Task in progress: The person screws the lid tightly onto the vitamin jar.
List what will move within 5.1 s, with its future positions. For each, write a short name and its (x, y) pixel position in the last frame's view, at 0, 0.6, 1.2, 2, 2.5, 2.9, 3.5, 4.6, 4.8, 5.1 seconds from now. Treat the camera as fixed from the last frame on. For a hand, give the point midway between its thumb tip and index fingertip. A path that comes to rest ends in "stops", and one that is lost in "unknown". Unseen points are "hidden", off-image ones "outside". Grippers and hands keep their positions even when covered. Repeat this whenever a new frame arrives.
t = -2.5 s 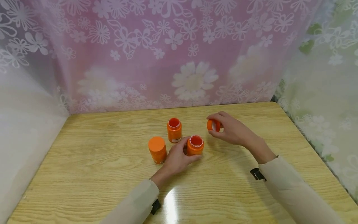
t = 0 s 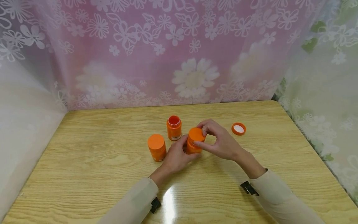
right hand: (204, 141) (204, 143) (205, 144) (203, 137) (195, 141) stops

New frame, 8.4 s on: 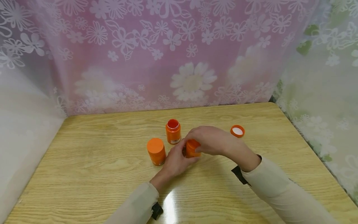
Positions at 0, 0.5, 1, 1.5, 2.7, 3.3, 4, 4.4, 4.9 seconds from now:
left hand: (200, 147) (200, 149) (200, 146) (200, 147) (200, 148) (200, 149) (200, 148) (197, 151) (191, 149)

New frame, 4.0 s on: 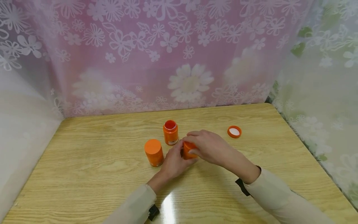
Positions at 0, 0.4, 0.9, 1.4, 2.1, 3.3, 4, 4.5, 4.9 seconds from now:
left hand: (197, 149) (194, 152) (188, 149) (165, 133) (141, 111) (171, 129) (175, 132) stops

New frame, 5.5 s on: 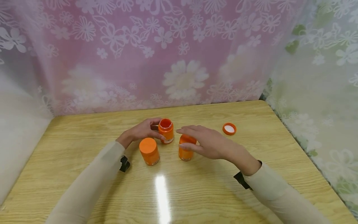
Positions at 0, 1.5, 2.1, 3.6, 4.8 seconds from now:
orange jar lid: (229, 129) (229, 129) (227, 128) (217, 116) (193, 113)
right hand: (184, 139) (226, 127) (227, 128) (216, 118) (192, 116)

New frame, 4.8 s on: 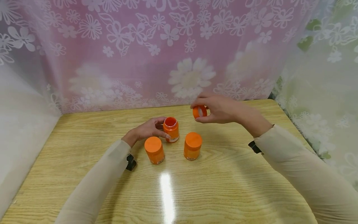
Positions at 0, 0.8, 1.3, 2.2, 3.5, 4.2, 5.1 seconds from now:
orange jar lid: (200, 112) (191, 111) (180, 112) (171, 118) (170, 120) stops
right hand: (198, 116) (193, 114) (181, 117) (172, 122) (169, 125) (170, 124) (167, 120)

